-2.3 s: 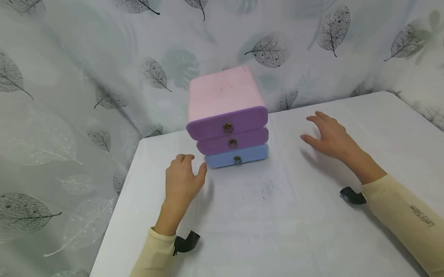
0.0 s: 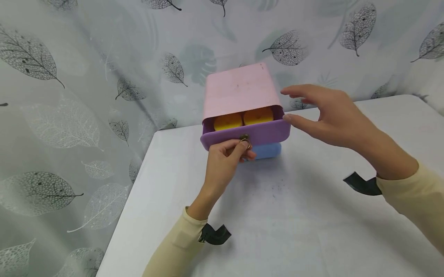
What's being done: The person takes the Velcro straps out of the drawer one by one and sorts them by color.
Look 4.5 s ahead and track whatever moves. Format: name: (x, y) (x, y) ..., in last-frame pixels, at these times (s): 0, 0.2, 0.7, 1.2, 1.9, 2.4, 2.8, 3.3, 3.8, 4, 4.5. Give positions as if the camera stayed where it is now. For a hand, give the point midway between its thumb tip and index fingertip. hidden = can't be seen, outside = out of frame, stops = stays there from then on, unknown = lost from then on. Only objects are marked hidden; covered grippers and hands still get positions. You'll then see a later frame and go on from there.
purple plastic drawer with ring pull: (246, 133) (246, 134) (246, 136) (248, 145) (249, 149) stops
yellow Velcro strap roll: (258, 116) (258, 116) (258, 116) (258, 116) (262, 135) (263, 135) (262, 135) (261, 136) (259, 131) (260, 129) (264, 123)
left hand: (252, 145) (251, 147) (253, 151) (255, 162) (256, 169) stops
right hand: (287, 107) (280, 107) (269, 110) (266, 124) (263, 138) (259, 142) (256, 140) (257, 141) (257, 136) (258, 134) (261, 128)

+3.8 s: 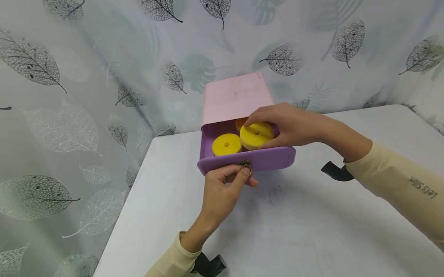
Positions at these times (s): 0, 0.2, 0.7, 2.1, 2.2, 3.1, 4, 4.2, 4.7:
yellow Velcro strap roll: (257, 135) (257, 134) (261, 128) (299, 111) (302, 111) (304, 119) (304, 129) (303, 131) (302, 136)
right hand: (255, 141) (256, 139) (258, 133) (295, 114) (297, 114) (301, 121) (302, 131) (301, 133) (300, 138)

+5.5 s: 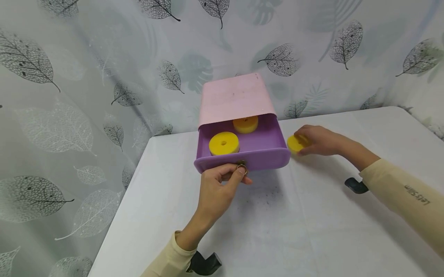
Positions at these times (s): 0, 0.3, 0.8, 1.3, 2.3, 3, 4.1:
purple plastic drawer with ring pull: (242, 152) (242, 152) (243, 152) (243, 152) (242, 153) (244, 157) (244, 161)
yellow Velcro strap roll: (298, 144) (299, 147) (299, 148) (300, 150) (302, 156) stops
yellow Velcro strap roll: (246, 124) (246, 124) (246, 124) (246, 124) (246, 124) (246, 124) (243, 133)
left hand: (248, 172) (248, 173) (249, 173) (250, 173) (249, 174) (251, 179) (253, 184)
right hand: (298, 146) (299, 148) (299, 151) (299, 152) (287, 120) (257, 129) (245, 139)

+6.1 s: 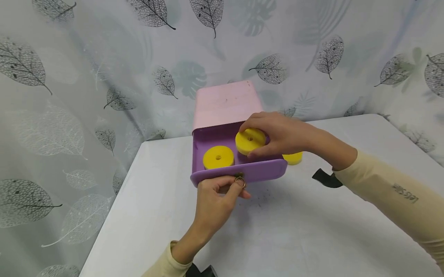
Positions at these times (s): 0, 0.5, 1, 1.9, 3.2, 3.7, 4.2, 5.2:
yellow Velcro strap roll: (250, 142) (259, 136) (274, 128) (295, 119) (312, 128) (316, 133) (315, 142) (311, 150)
right hand: (247, 147) (256, 141) (270, 132) (291, 123) (308, 131) (312, 136) (314, 145) (312, 154)

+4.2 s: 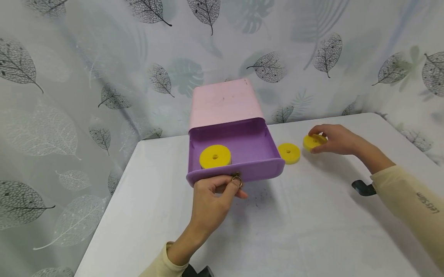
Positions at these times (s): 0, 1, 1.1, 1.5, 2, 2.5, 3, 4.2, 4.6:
yellow Velcro strap roll: (315, 142) (310, 151) (311, 151) (309, 156) stops
right hand: (312, 144) (310, 153) (310, 153) (305, 143) (276, 123) (241, 138) (230, 143) (213, 160) (214, 159)

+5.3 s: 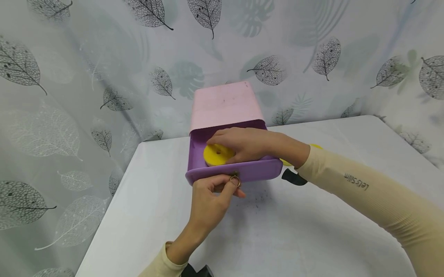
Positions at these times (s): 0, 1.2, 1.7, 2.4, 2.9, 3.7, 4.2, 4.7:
yellow Velcro strap roll: (219, 154) (229, 138) (235, 135) (239, 131) (246, 129) (257, 124) (267, 123) (276, 120)
right hand: (217, 158) (226, 141) (231, 138) (236, 133) (244, 132) (254, 127) (264, 125) (273, 122)

